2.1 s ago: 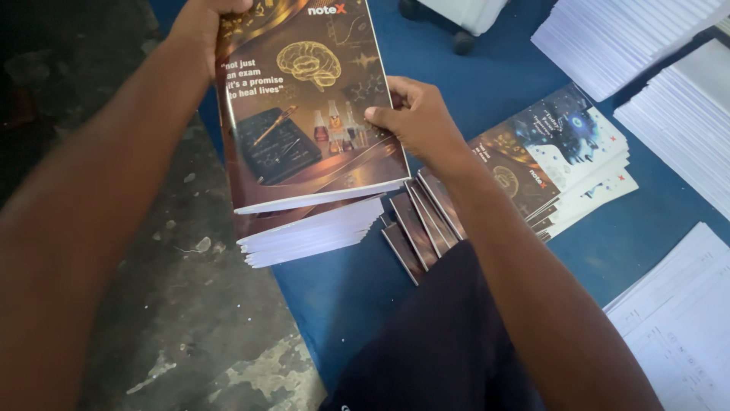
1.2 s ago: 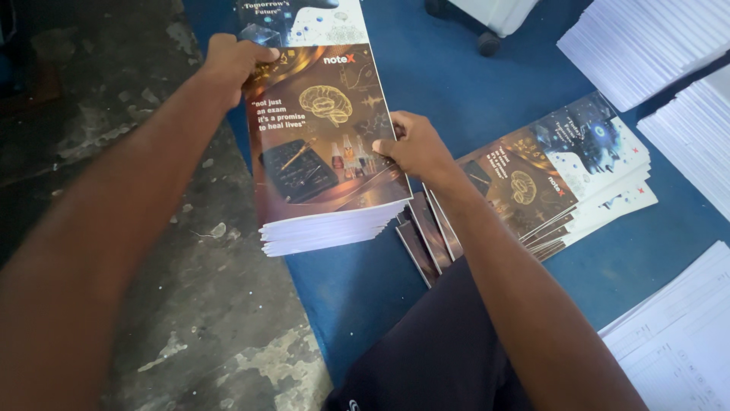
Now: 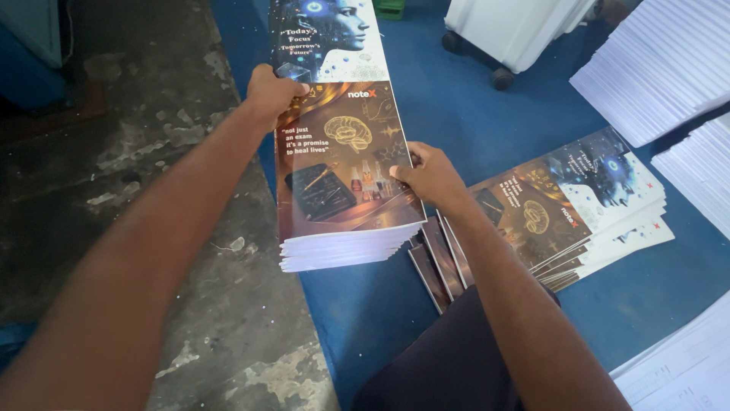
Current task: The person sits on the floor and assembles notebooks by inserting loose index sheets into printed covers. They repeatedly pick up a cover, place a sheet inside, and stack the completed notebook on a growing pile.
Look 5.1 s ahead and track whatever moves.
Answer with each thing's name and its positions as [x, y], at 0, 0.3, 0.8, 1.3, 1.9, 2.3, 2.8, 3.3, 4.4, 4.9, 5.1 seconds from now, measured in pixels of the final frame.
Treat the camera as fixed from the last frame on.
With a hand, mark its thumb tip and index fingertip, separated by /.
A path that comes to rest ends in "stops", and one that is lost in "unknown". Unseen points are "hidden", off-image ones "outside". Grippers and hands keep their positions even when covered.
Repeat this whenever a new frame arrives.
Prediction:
notebook with brown and blue printed cover: [335, 98] [339, 103] [335, 104] [337, 105] [334, 100] [339, 100] [386, 197] stops
left hand: [306, 87]/[289, 79] [310, 92]/[284, 79] [307, 92]/[284, 79] [306, 94]/[283, 73] [305, 91]/[284, 53] [308, 94]/[295, 66] [387, 72]/[385, 51] [579, 135]/[577, 117] [665, 395]/[664, 391] outside outside
right hand: [393, 169]/[392, 153] [396, 173]/[400, 156] [392, 175]/[396, 157] [396, 178]/[400, 157] [393, 176]/[401, 150] [395, 176]/[401, 150] [470, 149]/[470, 143] [601, 198]/[583, 193] outside outside outside

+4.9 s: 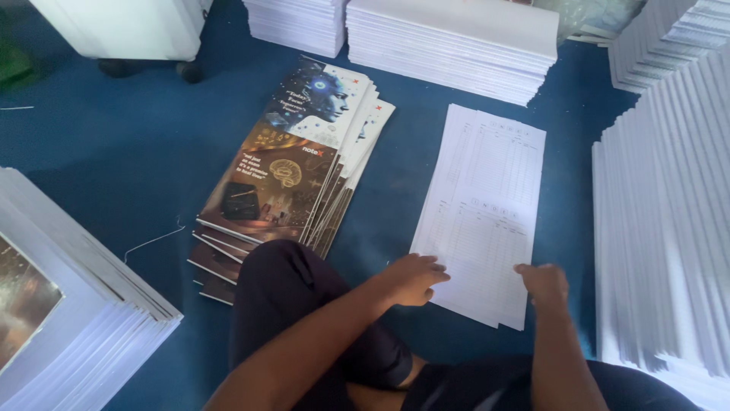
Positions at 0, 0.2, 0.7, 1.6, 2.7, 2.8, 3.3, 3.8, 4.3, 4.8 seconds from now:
folded white index sheet: [485, 209] [485, 209] [488, 208] [489, 206] [496, 200] [496, 200] [505, 204] [490, 201] [464, 194] [467, 200]
left hand: [430, 292]/[447, 275] [425, 299]/[444, 280] [422, 259]/[420, 235] [430, 255]/[427, 252] [469, 241]/[470, 227] [481, 238]/[480, 222] [506, 234]/[492, 225] [463, 208]/[462, 195] [396, 207]/[398, 191] [379, 217]/[384, 201]
right hand: [514, 267]/[530, 281] [508, 273]/[531, 280] [507, 278]/[536, 280] [507, 278]/[524, 282] [502, 240]/[511, 246] [500, 241]/[509, 248] [494, 245]/[502, 245] [506, 232]/[512, 240] [542, 243]/[548, 251] [555, 271]/[557, 278]

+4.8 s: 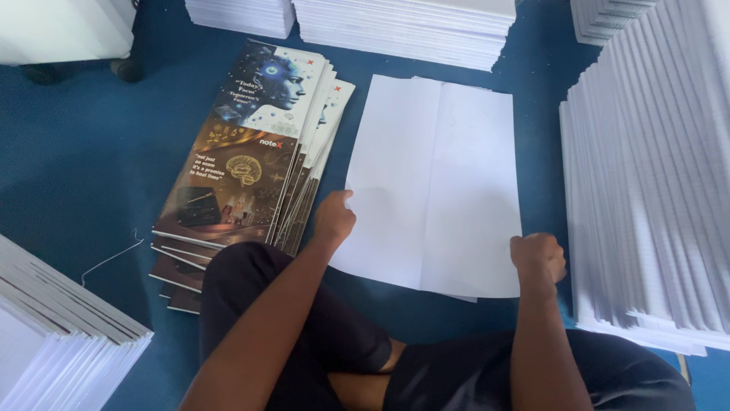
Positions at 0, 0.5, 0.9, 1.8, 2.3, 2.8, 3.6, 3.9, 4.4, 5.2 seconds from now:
left hand: [344, 209]/[348, 192] [355, 211]/[350, 191] [365, 207]/[362, 182] [372, 206]/[365, 176] [391, 206]/[387, 179] [559, 220]/[566, 211] outside outside outside outside
right hand: [522, 245]/[524, 252] [514, 235]/[531, 231] [587, 188]/[600, 179] unknown

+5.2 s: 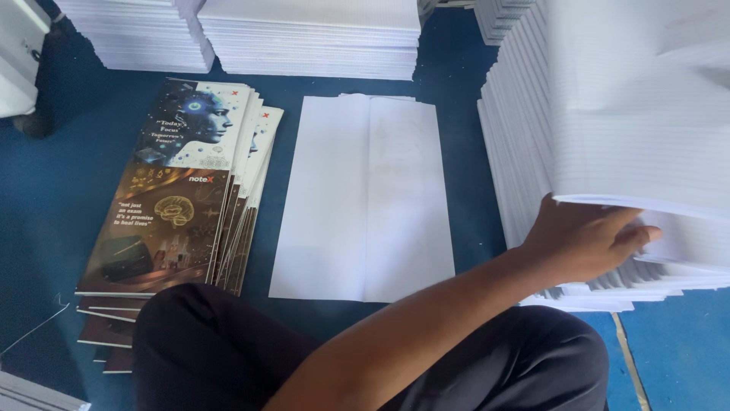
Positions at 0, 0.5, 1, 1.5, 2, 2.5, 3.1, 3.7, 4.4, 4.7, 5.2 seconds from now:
folded white index sheet: [366, 194] [366, 194] [366, 194] [366, 194] [338, 196] [334, 195] [336, 191] [373, 195] [393, 198] [392, 196] [386, 192]
folded bundle of ruled pages: [650, 63] [590, 63] [444, 128] [416, 171] [403, 178] [395, 182] [396, 184] [409, 188] hidden hidden hidden
left hand: [651, 232]/[636, 218] [490, 156]/[496, 160] [396, 170]/[410, 180] [308, 232]/[282, 221] [294, 233]/[281, 221] [303, 216]/[297, 226] [318, 214]/[310, 227] [371, 234]/[381, 223] [359, 240]/[355, 229] [357, 237]/[351, 223] [340, 216]/[333, 210]
right hand: [680, 126]/[689, 125] [642, 80]/[634, 65] [485, 162]/[489, 136] [455, 199]/[457, 178] [439, 207]/[445, 186] [429, 209]/[435, 190] [427, 213]/[432, 194] [425, 217]/[432, 204] [424, 215]/[422, 214] [419, 211]/[421, 204] [417, 209]/[417, 195]

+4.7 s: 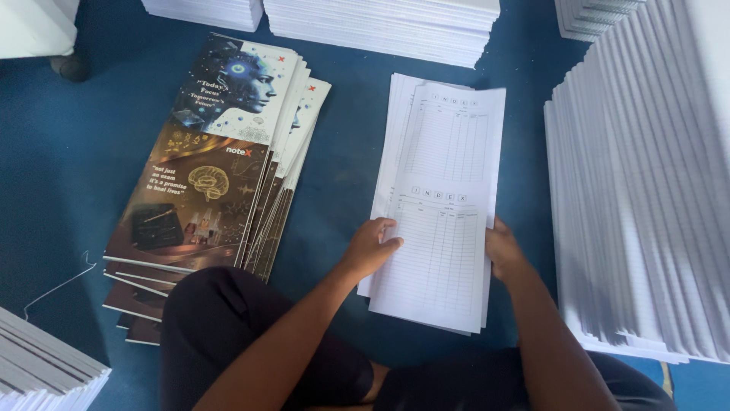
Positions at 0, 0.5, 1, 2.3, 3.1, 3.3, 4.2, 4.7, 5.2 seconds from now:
folded white index sheet: [441, 200] [435, 196] [420, 192] [417, 192] [418, 193] [415, 194] [411, 191] [406, 187] [403, 198]
left hand: [400, 241]/[393, 224] [384, 215]/[376, 206] [371, 201]/[386, 203] [371, 200]/[388, 203] [373, 199]/[390, 204] [376, 201]/[389, 203] [383, 204]/[390, 202] [383, 205]/[392, 200] [382, 210]/[386, 204]
right hand: [471, 223]/[472, 214] [473, 222]/[473, 205] [457, 220]/[454, 203] [458, 221]/[455, 205] [459, 223]/[456, 206] [461, 222]/[456, 206] [450, 222]/[447, 209] [451, 214]/[445, 206] [445, 221]/[438, 208]

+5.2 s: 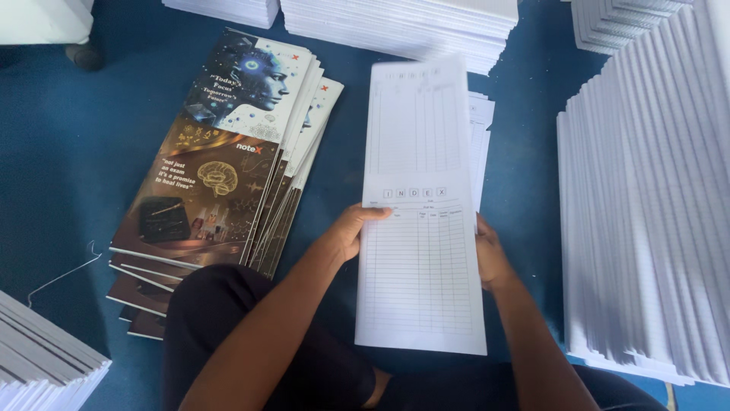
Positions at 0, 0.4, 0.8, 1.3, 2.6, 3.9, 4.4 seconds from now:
folded white index sheet: [419, 199] [420, 205] [423, 205] [417, 212] [426, 209] [429, 210] [432, 205]
left hand: [391, 210]/[394, 205] [389, 210]/[393, 213] [388, 209]/[395, 214] [392, 218]/[390, 221] [388, 197]/[392, 202] [400, 231]/[399, 221] [377, 214]/[372, 219]
right hand: [453, 223]/[447, 210] [477, 203]/[444, 207] [484, 201]/[456, 213] [453, 210]/[452, 223] [446, 219]/[448, 212] [446, 223]/[448, 219] [452, 217]/[457, 209]

